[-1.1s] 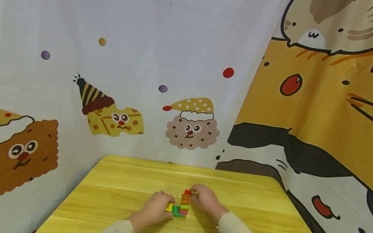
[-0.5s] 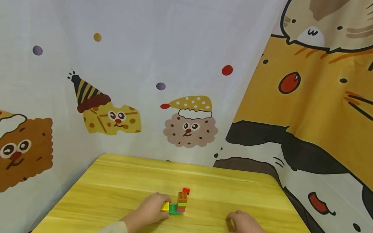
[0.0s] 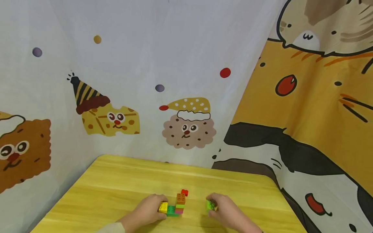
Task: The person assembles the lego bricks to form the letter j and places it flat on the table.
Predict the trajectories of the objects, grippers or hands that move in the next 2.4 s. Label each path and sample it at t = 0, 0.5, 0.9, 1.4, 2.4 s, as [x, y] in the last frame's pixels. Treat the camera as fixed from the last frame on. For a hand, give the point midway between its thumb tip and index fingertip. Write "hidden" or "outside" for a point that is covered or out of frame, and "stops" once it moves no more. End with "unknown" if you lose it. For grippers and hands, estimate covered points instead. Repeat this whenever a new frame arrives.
multicolored J-shaped lego assembly: [174, 209] [174, 210] [174, 210] [173, 210] [176, 225]
lime green lego brick: [210, 205] [183, 194] [181, 195] [181, 196] [183, 202]
left hand: [169, 211] [168, 212] [168, 213] [168, 215] [171, 228]
right hand: [207, 210] [179, 198] [178, 197] [178, 196] [181, 202]

